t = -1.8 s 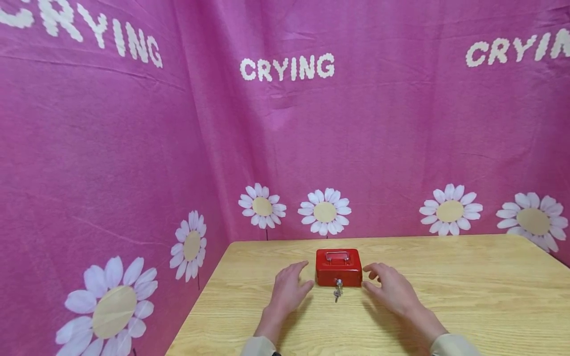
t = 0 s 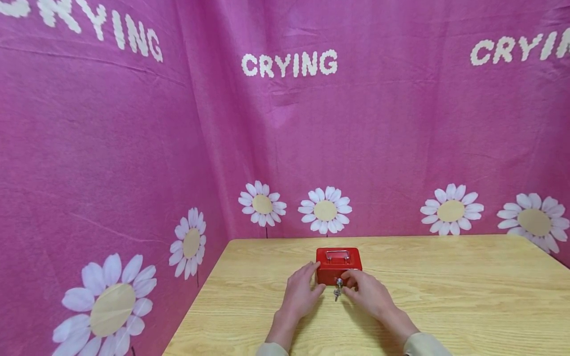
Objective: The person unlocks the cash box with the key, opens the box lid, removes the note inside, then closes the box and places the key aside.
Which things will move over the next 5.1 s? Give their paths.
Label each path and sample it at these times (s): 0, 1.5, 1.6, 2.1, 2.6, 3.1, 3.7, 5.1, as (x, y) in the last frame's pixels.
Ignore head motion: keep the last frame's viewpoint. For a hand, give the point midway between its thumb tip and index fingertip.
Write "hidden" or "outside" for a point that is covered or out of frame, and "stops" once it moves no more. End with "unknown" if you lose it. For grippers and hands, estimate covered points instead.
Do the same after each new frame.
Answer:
right hand: (343, 281) (340, 281) (340, 281) (339, 281) (341, 283) (342, 283) (342, 284) (357, 274)

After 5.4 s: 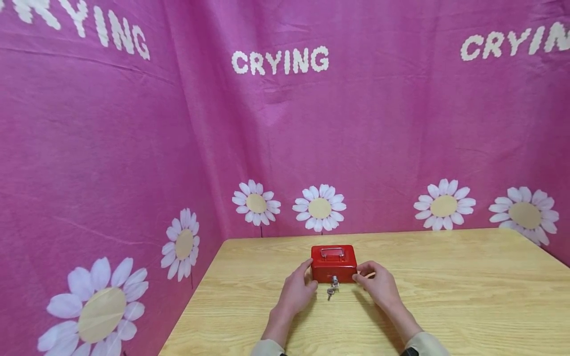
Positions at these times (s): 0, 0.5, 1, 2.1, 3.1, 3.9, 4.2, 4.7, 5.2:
right hand: (356, 269) (358, 268) (357, 268) (357, 268) (356, 265) (355, 261) (355, 258) (354, 251) (354, 248)

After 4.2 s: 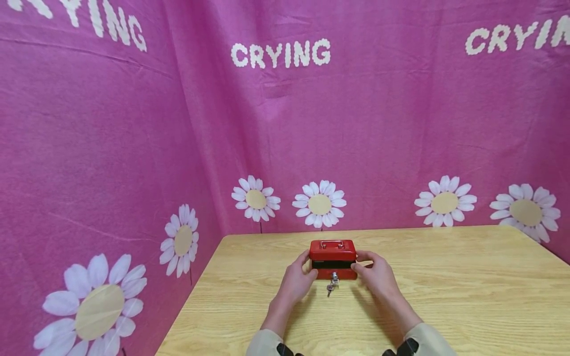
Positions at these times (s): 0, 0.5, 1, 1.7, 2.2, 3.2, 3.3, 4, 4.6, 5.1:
left hand: (315, 254) (315, 249) (315, 246) (314, 242) (315, 241) (317, 242) (317, 242) (316, 245) (321, 253) (322, 256)
right hand: (355, 255) (354, 248) (354, 245) (353, 241) (352, 238) (352, 236) (352, 236) (352, 241) (351, 249) (348, 251)

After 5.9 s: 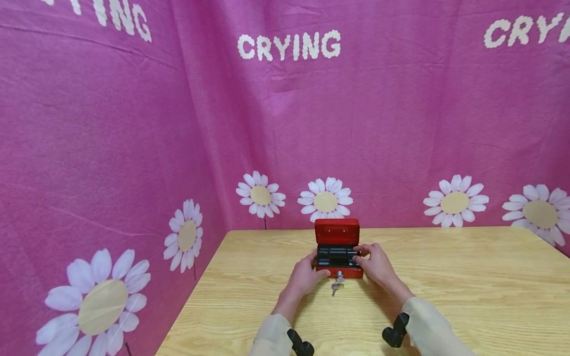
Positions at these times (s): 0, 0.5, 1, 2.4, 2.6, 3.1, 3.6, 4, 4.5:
black plastic coin tray: (338, 257) (338, 257) (338, 257) (338, 256) (339, 256) (339, 254) (341, 252) (351, 252) (360, 251)
right hand: (355, 251) (355, 253) (355, 253) (356, 251) (356, 250) (356, 247) (360, 246) (367, 246) (376, 247)

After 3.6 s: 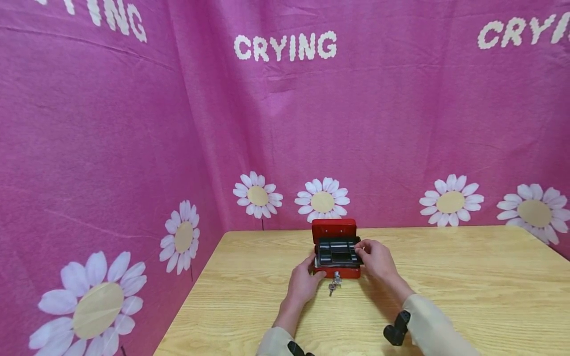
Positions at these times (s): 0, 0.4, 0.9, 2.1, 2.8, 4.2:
black plastic coin tray: (338, 252) (348, 252) (357, 251) (377, 251) (385, 251) (384, 254)
right hand: (357, 246) (364, 246) (373, 247) (394, 246) (401, 247) (399, 248)

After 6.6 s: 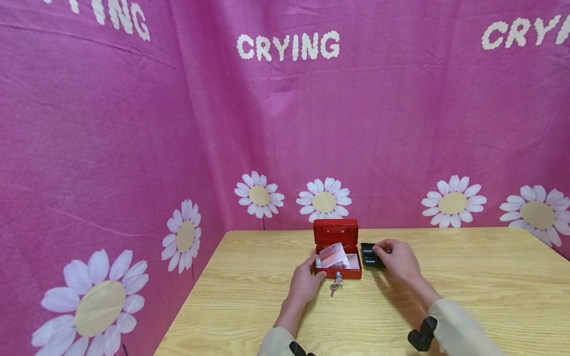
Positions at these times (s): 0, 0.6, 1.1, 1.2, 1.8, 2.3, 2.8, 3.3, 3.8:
right hand: (374, 244) (365, 247) (359, 250) (357, 251) (351, 254) (348, 254) stops

